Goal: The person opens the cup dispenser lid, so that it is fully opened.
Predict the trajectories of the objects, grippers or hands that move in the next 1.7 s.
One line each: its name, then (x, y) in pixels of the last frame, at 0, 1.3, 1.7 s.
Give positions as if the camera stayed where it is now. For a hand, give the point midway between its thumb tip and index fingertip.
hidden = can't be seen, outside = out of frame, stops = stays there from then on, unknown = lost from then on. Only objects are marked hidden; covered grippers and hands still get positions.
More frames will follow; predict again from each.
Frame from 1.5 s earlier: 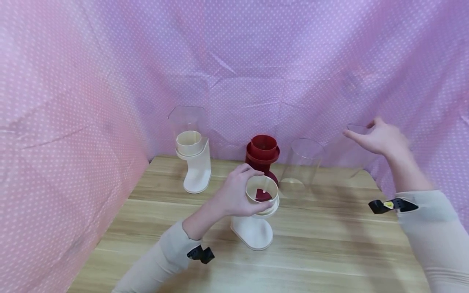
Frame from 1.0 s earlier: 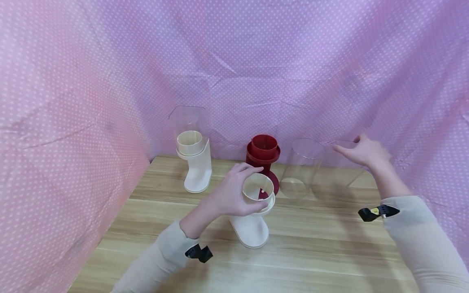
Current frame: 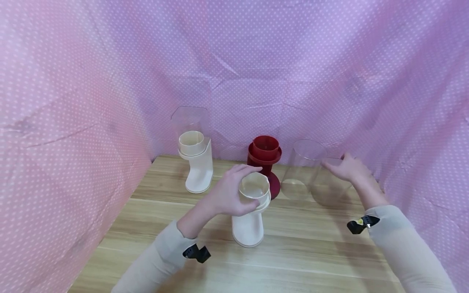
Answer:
cream dispenser base: (251, 209) (229, 178) (229, 165)
left hand: (260, 187) (234, 154) (232, 143)

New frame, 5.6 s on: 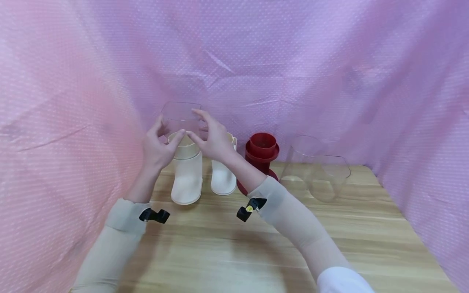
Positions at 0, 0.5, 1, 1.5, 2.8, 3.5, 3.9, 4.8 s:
cream dispenser base: (188, 168) (203, 181) (250, 189) (263, 200) (267, 206) stops
clear square dispenser container: (182, 127) (198, 135) (252, 145) (271, 165) (274, 170) stops
left hand: (173, 122) (190, 130) (235, 147) (255, 168) (256, 180) (260, 184) (259, 183) (257, 178)
right hand: (186, 121) (203, 128) (267, 145) (287, 168) (292, 158) (280, 161) (284, 165) (293, 166)

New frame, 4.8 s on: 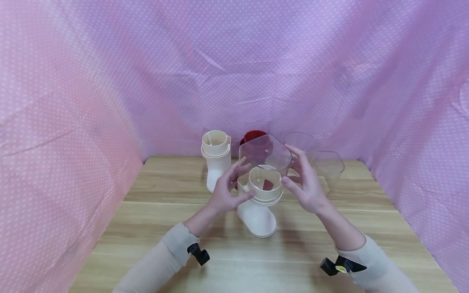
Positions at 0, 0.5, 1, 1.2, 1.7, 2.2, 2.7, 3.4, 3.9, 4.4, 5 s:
left hand: (249, 176) (253, 182) (255, 184) stops
right hand: (284, 162) (278, 158) (266, 128) (250, 139) (241, 152) (244, 158) (250, 155) (252, 156) (251, 160) (251, 158) (247, 154)

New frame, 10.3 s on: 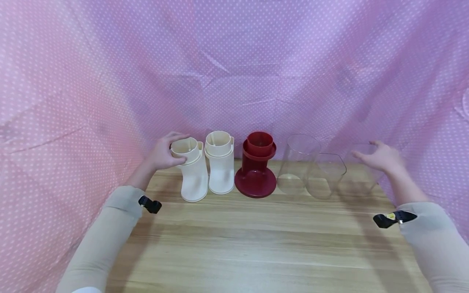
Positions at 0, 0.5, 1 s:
clear square dispenser container: (360, 168) (357, 175) (354, 177)
right hand: (367, 144) (360, 152) (355, 155)

